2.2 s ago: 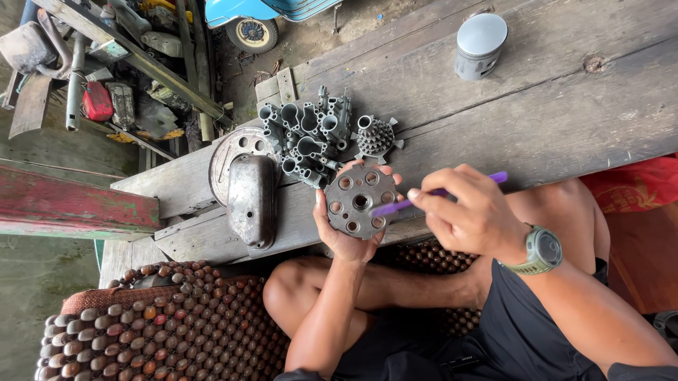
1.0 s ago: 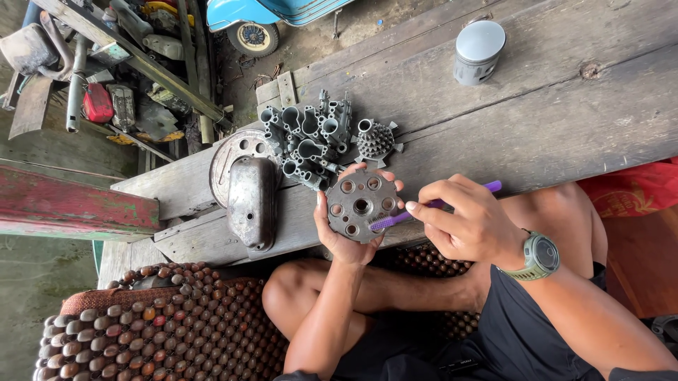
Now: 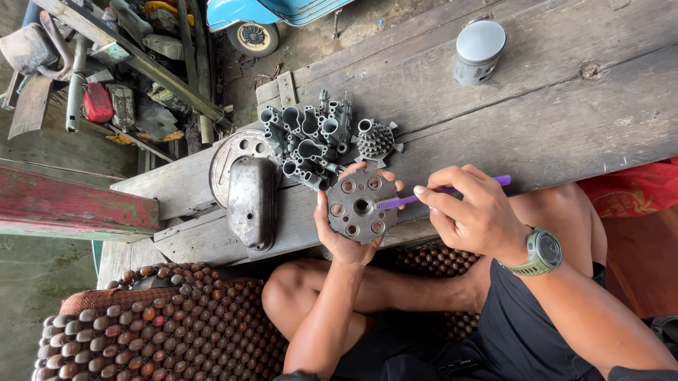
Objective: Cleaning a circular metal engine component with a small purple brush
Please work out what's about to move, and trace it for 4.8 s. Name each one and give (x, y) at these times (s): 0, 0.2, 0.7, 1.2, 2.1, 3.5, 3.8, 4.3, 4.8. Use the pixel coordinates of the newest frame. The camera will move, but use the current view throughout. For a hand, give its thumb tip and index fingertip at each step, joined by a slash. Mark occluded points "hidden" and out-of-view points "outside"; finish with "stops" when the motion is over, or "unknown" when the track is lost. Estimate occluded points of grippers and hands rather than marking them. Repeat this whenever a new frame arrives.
purple toothbrush: (443, 192) (438, 198) (436, 203) (427, 208) (402, 222) (398, 227) (401, 218) (411, 211) (433, 198)
right hand: (433, 196)/(421, 199) (427, 204)/(415, 206) (428, 207)/(418, 211) (418, 212)/(406, 216) (405, 223)/(394, 227) (412, 227)/(410, 232) (410, 218)/(402, 222) (421, 210)/(409, 208) (424, 202)/(406, 207)

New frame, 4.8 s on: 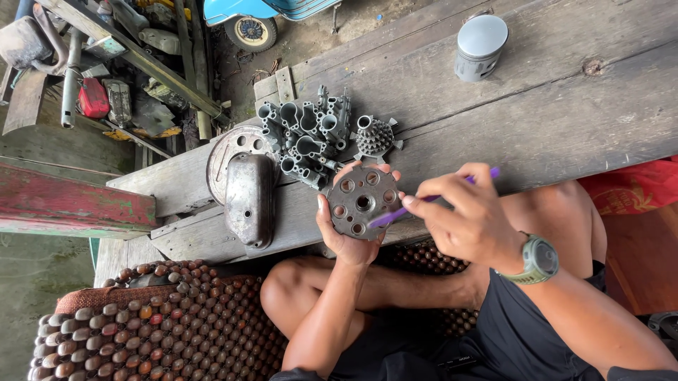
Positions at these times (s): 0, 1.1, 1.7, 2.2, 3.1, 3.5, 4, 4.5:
purple toothbrush: (434, 197) (423, 198) (427, 194) (451, 178) (429, 197) (430, 195) (442, 188) (429, 197)
right hand: (425, 201)/(407, 206) (417, 204)/(399, 211) (421, 201)/(399, 209) (448, 183)/(425, 188) (422, 205)/(410, 215) (422, 202)/(410, 213) (430, 196)/(418, 205) (418, 204)/(401, 213)

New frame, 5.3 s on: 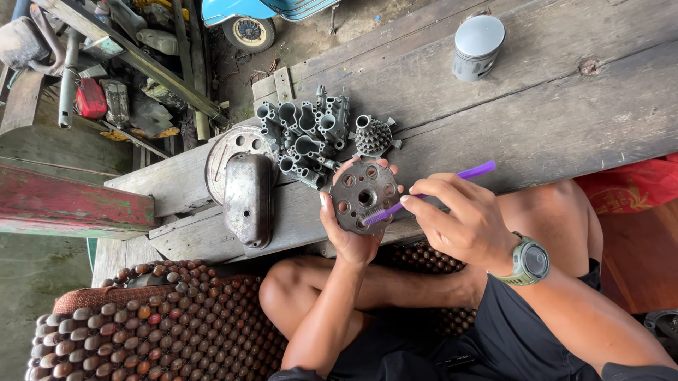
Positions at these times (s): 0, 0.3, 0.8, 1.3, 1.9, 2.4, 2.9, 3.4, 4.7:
round metal plate with holes: (364, 197) (365, 198) (365, 199) (365, 198) (368, 199) (369, 201) (376, 206) stops
purple toothbrush: (428, 193) (427, 193) (436, 192) (425, 203) (429, 198) (430, 195) (429, 197) (434, 191) (442, 181)
left hand: (319, 194)/(355, 159) (320, 194)/(356, 159) (322, 196)/(356, 160) (321, 196)/(355, 160) (323, 198)/(357, 161) (325, 197)/(362, 162) (329, 196)/(374, 164) (331, 197)/(375, 166) (328, 196)/(379, 167)
right hand: (420, 196)/(405, 202) (416, 197)/(405, 204) (425, 196)/(413, 206) (415, 206)/(408, 218) (418, 199)/(408, 208) (419, 199)/(409, 206) (416, 199)/(406, 207) (424, 195)/(414, 203) (433, 183)/(422, 194)

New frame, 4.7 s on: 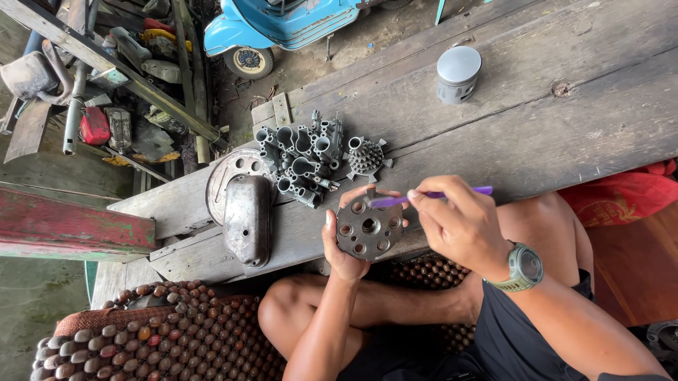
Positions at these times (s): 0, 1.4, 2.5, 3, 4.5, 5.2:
round metal plate with holes: (370, 225) (378, 229) (377, 229) (377, 229) (364, 212) (386, 213)
purple toothbrush: (430, 196) (422, 205) (420, 193) (415, 204) (458, 175) (467, 175)
left hand: (324, 212)/(372, 185) (340, 210)/(382, 189) (343, 210)/(391, 187) (341, 208)/(384, 188) (371, 240)/(351, 171) (419, 259)/(371, 174)
right hand: (422, 198)/(413, 209) (415, 207)/(404, 212) (413, 196)/(401, 205) (407, 208)/(399, 215) (453, 176)/(443, 174) (458, 175)/(451, 176)

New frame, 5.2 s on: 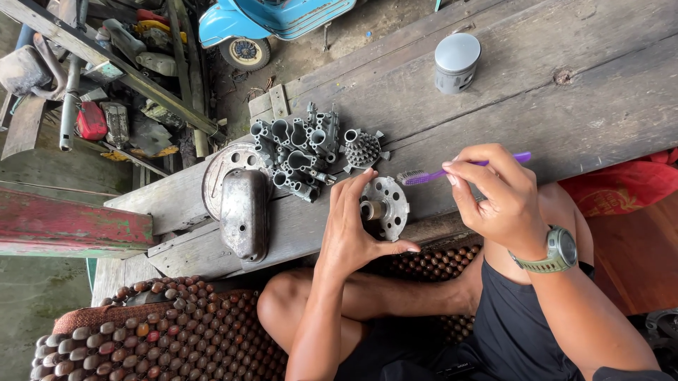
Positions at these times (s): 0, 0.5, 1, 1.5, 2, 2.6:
purple toothbrush: (465, 168) (462, 162) (454, 173) (438, 189) (451, 177) (453, 178)
left hand: (417, 254)/(367, 169) (414, 255)/(365, 178) (395, 249)/(371, 190) (388, 247)/(380, 195) (387, 247)/(379, 199) (396, 243)/(379, 198)
right hand: (456, 168)/(449, 170) (455, 165)/(434, 174) (444, 177)/(429, 184) (428, 200)/(417, 205) (440, 189)/(430, 195) (447, 183)/(428, 190)

